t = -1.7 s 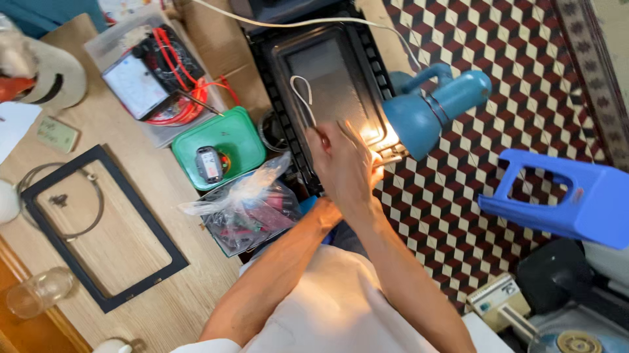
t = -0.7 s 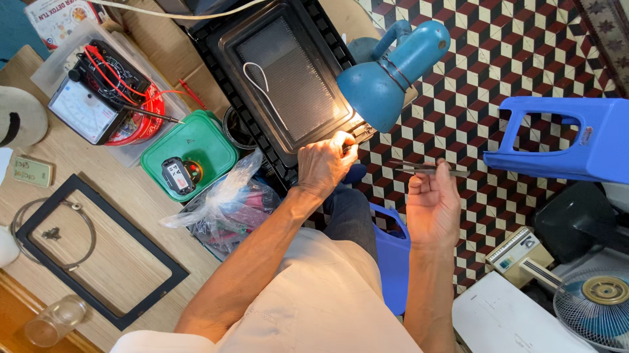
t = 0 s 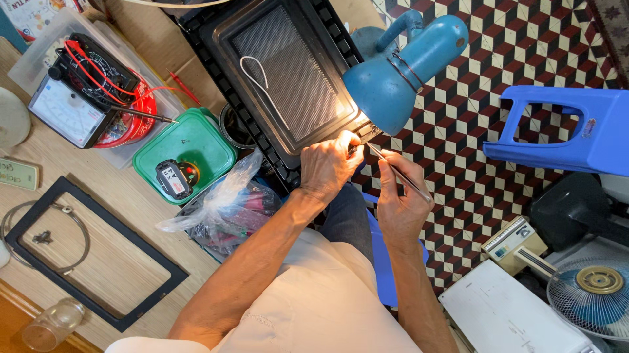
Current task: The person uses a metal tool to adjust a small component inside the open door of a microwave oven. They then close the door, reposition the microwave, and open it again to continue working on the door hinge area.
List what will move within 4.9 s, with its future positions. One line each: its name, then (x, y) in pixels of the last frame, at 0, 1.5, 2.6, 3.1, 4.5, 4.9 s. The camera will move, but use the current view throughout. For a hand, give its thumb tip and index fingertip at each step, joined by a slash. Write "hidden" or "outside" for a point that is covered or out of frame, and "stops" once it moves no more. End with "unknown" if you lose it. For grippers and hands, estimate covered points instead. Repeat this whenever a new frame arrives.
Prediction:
metal tweezers: (400, 174) (375, 177) (397, 174) (380, 182) (366, 181) (350, 180)
left hand: (362, 146)/(355, 144) (369, 148)/(361, 143) (373, 144)/(370, 137) (374, 146)/(368, 141) (362, 161)/(364, 142) (360, 137)/(360, 132)
right hand: (384, 164)/(388, 157) (370, 168)/(370, 159) (387, 164)/(392, 159) (378, 171)/(379, 159) (368, 169)/(374, 157) (353, 174)/(364, 156)

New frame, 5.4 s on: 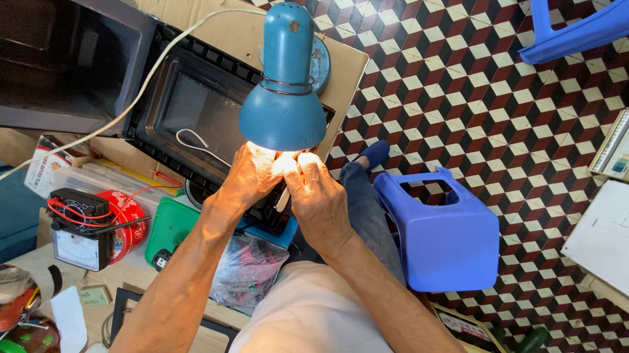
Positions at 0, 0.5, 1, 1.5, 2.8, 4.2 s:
metal tweezers: (286, 194) (282, 190) (270, 189) (259, 188) (262, 178) (242, 166)
left hand: (297, 150)/(295, 149) (292, 147)/(294, 146) (283, 146)/(283, 142) (274, 145)/(274, 141) (280, 155)/(277, 149) (290, 176)/(278, 160)
right hand: (297, 188)/(287, 159) (294, 187)/(286, 155) (282, 183)/(278, 162) (276, 186)/(271, 170) (282, 180)/(272, 161) (256, 172)/(262, 167)

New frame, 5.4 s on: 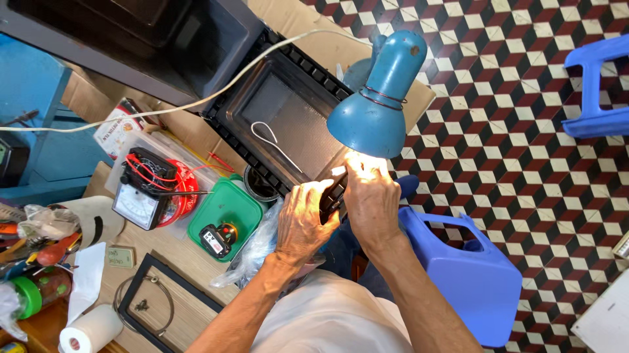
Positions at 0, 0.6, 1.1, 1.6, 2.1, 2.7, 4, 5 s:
metal tweezers: (345, 169) (337, 183) (393, 183) (412, 192) (416, 187) (418, 193) (407, 189) (407, 188)
left hand: (336, 212)/(328, 181) (328, 219)/(322, 190) (331, 216)/(324, 188) (336, 217)/(327, 186) (343, 181)/(348, 175) (352, 206)/(342, 189) (364, 189)/(356, 179) (365, 190)/(357, 179)
right hand: (355, 174)/(349, 162) (348, 189)/(344, 167) (379, 173)/(382, 166) (394, 185)/(400, 179) (393, 186)/(399, 180) (392, 192)/(394, 182) (384, 186)/(390, 178) (385, 185)/(392, 178)

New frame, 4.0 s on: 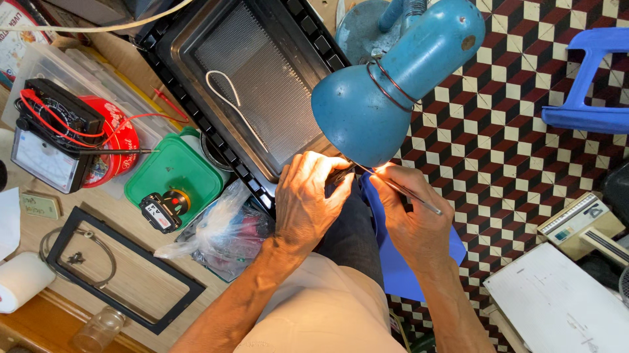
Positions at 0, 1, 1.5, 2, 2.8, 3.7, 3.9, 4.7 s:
metal tweezers: (400, 189) (400, 187) (409, 192) (401, 191) (401, 190) (400, 178) (410, 183) (413, 188)
left hand: (351, 177)/(343, 165) (351, 178)/(345, 165) (350, 177)/(345, 166) (349, 178)/(343, 166) (352, 175)/(345, 164) (355, 164)/(345, 162) (354, 163)/(344, 160) (352, 168)/(344, 162)
right hand: (375, 180)/(384, 173) (375, 178)/(385, 173) (380, 181)/(387, 173) (374, 181)/(383, 172) (377, 178)/(382, 172) (379, 168)/(386, 173) (386, 170)/(392, 172) (394, 177)/(404, 175)

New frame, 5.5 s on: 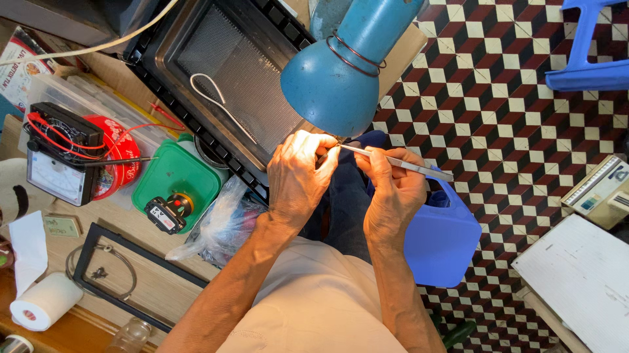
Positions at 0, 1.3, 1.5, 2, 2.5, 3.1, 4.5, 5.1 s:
metal tweezers: (397, 163) (347, 190) (356, 179) (371, 158) (368, 162) (370, 163) (373, 187) (372, 189)
right hand: (376, 153)/(384, 151) (351, 197)/(345, 176) (357, 189)/(351, 164) (371, 159)/(368, 152) (365, 162)/(363, 159) (367, 163)/(364, 164) (366, 166)/(355, 176) (362, 165)/(352, 176)

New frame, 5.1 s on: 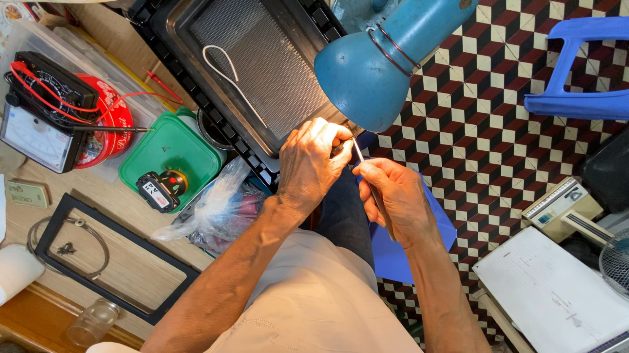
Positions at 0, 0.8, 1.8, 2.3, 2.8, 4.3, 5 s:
metal tweezers: (374, 188) (361, 192) (348, 183) (340, 177) (339, 174) stops
looped white wire tool: (235, 83) (235, 83) (235, 83) (230, 90) (230, 91) (307, 93) (283, 115)
left hand: (351, 143)/(344, 138) (350, 146)/(343, 140) (297, 137)/(303, 123) (244, 83)/(235, 90) (236, 97)/(235, 104) (298, 107)/(310, 92) (294, 121)/(288, 106)
right hand: (367, 164)/(355, 174) (359, 155)/(350, 163) (353, 149)/(344, 155) (348, 146)/(337, 149) stops

